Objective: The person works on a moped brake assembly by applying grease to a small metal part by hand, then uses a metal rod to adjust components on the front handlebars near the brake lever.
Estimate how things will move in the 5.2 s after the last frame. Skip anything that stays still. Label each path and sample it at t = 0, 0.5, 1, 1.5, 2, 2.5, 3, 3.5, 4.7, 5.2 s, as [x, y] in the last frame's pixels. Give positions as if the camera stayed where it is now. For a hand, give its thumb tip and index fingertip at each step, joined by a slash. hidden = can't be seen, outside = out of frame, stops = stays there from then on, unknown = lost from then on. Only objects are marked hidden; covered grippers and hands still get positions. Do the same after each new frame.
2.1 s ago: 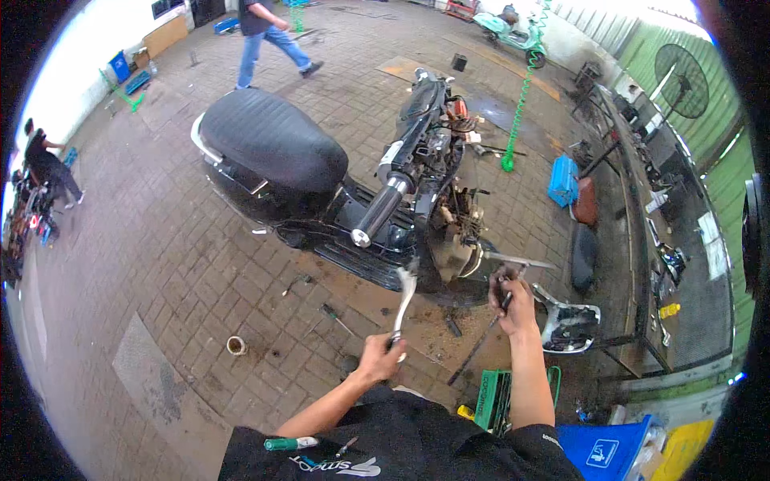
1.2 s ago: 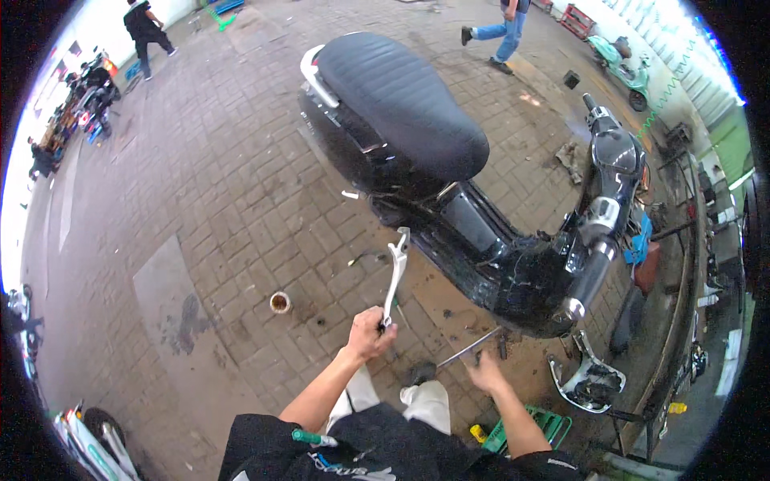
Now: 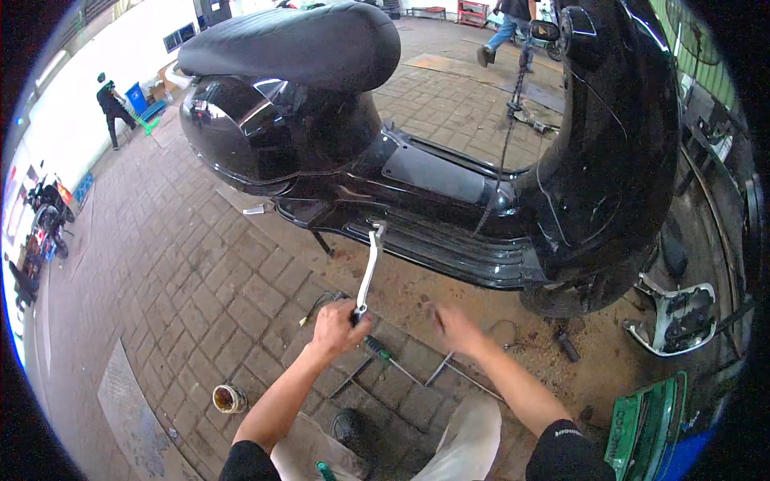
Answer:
silver brake lever: [368, 274] [452, 285] [502, 372] [476, 353] [426, 358] [296, 461] outside outside outside [318, 473]
small silver spanner: [355, 319] [431, 323] [438, 234] [411, 230] stops
left hand: [369, 318]/[357, 318] [437, 326]/[427, 319] [436, 237]/[440, 220] [407, 237]/[414, 217] [419, 328]/[444, 333] [326, 470]/[327, 445] outside outside outside outside/[341, 461]
right hand: [439, 324]/[438, 311] [457, 281]/[453, 279] [501, 373]/[499, 371] [477, 358]/[472, 356] [434, 380]/[438, 360] outside outside outside outside outside

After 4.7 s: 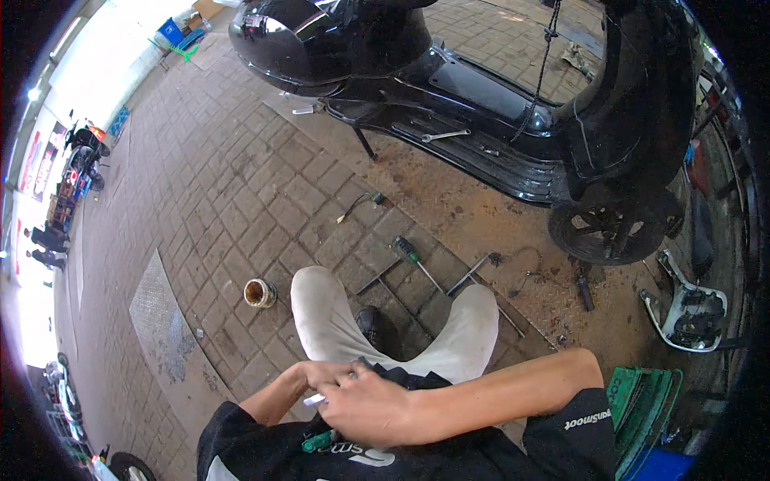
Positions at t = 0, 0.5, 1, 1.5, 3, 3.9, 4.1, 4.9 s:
silver brake lever: [322, 396] [331, 361] [362, 239] [377, 308] [385, 294] [417, 258] [423, 265] [380, 292]
roll of black electrical tape: hidden [360, 371] [463, 257] [448, 279] [447, 314] [481, 276] [480, 286] [481, 268]
left hand: [351, 396]/[370, 389] [344, 374]/[354, 351] [417, 259]/[409, 224] [427, 296]/[427, 273] [418, 286]/[415, 270] [422, 264]/[420, 244] [426, 268]/[427, 243] [443, 276]/[433, 259]
right hand: [344, 425]/[340, 409] [388, 386]/[384, 351] [476, 295]/[493, 261] [457, 310]/[469, 288] [456, 300]/[440, 275] [477, 298]/[491, 281] [490, 294]/[485, 280] [465, 270]/[477, 254]

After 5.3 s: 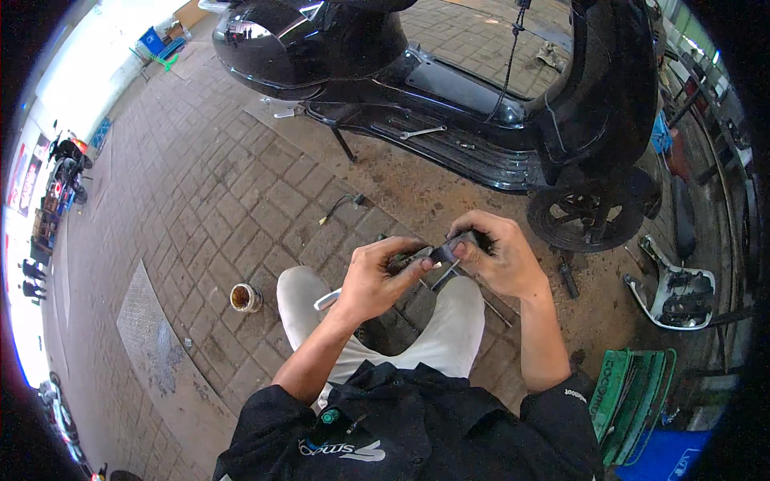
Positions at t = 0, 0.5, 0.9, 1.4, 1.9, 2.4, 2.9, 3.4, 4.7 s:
silver brake lever: [373, 274] [390, 261] [396, 261] [405, 259] [411, 269] [425, 281] [412, 275] [437, 291] [419, 263]
roll of black electrical tape: [463, 245] [439, 242] [435, 246] [430, 270] [443, 264] [465, 229] [437, 269] [463, 239] [440, 262]
left hand: [429, 265]/[421, 250] [418, 258]/[413, 233] [410, 264]/[408, 228] [419, 235]/[426, 231] [425, 245]/[431, 228] [443, 273]/[444, 260] [424, 257]/[420, 248] [447, 287]/[446, 282] [420, 266]/[413, 283]
right hand: [452, 250]/[459, 236] [471, 247]/[485, 230] [449, 271]/[444, 255] [436, 302]/[438, 281] [448, 294]/[451, 275] [478, 248]/[465, 240] [452, 297]/[438, 281] [483, 258]/[468, 245] [463, 283]/[443, 266]

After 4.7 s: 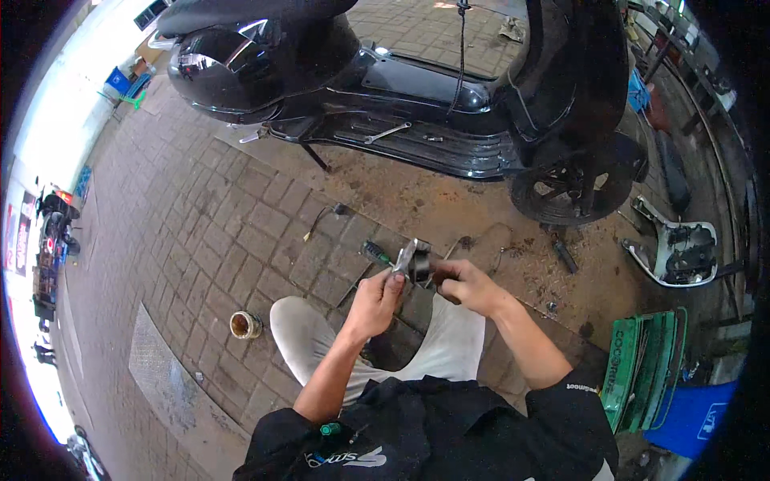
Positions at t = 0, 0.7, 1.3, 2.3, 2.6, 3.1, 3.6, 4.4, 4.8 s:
silver brake lever: [398, 272] [394, 271] [391, 274] [408, 289] [397, 282] [394, 285] [400, 287] [391, 292] [391, 281]
roll of black electrical tape: [420, 267] [420, 272] [415, 269] [449, 234] [419, 287] [413, 279] [421, 269] [437, 272] [409, 276]
left hand: [399, 274]/[396, 292] [400, 274]/[393, 287] [399, 280]/[396, 285] [414, 293]/[411, 295] [402, 287]/[399, 291] [399, 287]/[396, 296] [403, 292]/[400, 304] [394, 294]/[393, 302] [391, 284]/[399, 301]
right hand: [446, 285]/[424, 270] [442, 290]/[423, 278] [443, 301]/[420, 285] [469, 259]/[446, 248] [448, 311]/[427, 300] [441, 307]/[419, 288] [448, 298]/[426, 277] [461, 304]/[435, 281] [444, 312]/[421, 288]

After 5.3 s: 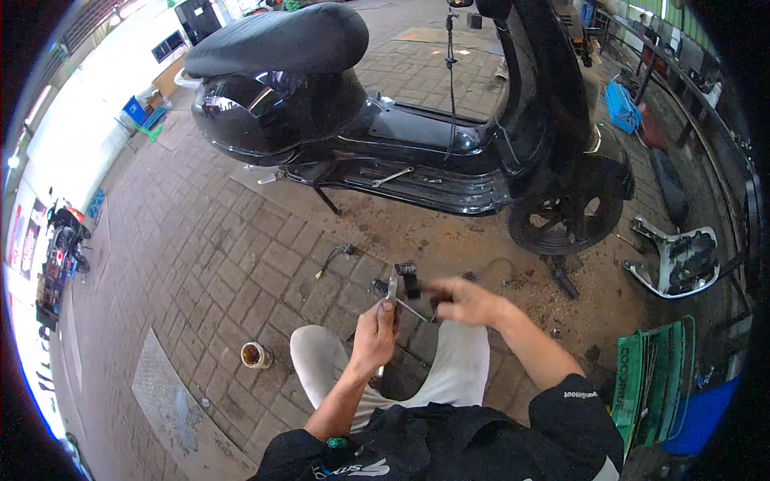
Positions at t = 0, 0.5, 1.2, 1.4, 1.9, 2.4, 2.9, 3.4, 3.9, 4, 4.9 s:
silver brake lever: [390, 303] [387, 304] [393, 301] [408, 301] [407, 311] [405, 303] [390, 298] [384, 294] [406, 311] [394, 303] [392, 303]
roll of black electrical tape: [411, 285] [409, 270] [415, 297] [432, 265] [426, 266] [430, 252] [414, 284] [403, 294] [422, 260] [413, 286] [420, 304]
left hand: [390, 303]/[394, 324] [387, 303]/[394, 324] [394, 301]/[397, 320] [408, 304]/[407, 323] [402, 316]/[405, 342] [403, 308]/[403, 323] [390, 298]/[391, 314] [386, 298]/[389, 312] [404, 315]/[401, 332] [393, 310]/[394, 328] [392, 307]/[393, 317]
right hand: [439, 311]/[418, 291] [442, 300]/[421, 281] [447, 320]/[418, 302] [456, 285]/[430, 275] [445, 279]/[423, 267] [452, 270]/[425, 253] [442, 305]/[414, 291] [432, 318]/[405, 306] [441, 275]/[417, 268] [433, 302]/[414, 292] [450, 324]/[417, 308]

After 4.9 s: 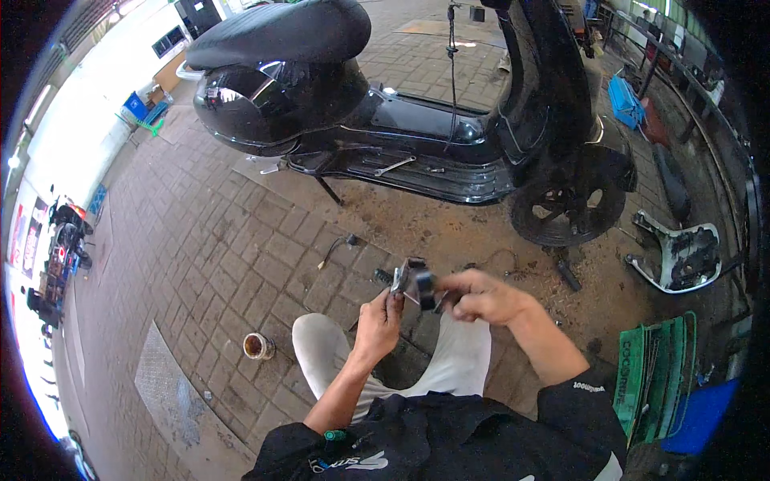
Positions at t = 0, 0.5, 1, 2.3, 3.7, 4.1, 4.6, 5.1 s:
silver brake lever: [396, 290] [392, 288] [406, 294] [387, 279] [388, 297] [382, 313] [374, 315] [370, 312]
roll of black electrical tape: [425, 290] [414, 283] [438, 238] [407, 276] [424, 236] [398, 255] [390, 262] [387, 282]
left hand: [397, 294]/[397, 304] [392, 292]/[393, 309] [407, 299]/[405, 312] [385, 283]/[392, 294] [388, 280]/[398, 262] [366, 276]/[391, 274] [347, 277]/[383, 280] [341, 271]/[367, 263]
right hand: [455, 311]/[421, 294] [448, 312]/[417, 294] [460, 263]/[438, 250] [434, 305]/[408, 280] [419, 258]/[440, 230] [408, 276]/[398, 226] [396, 291]/[384, 264] [409, 309]/[400, 286]

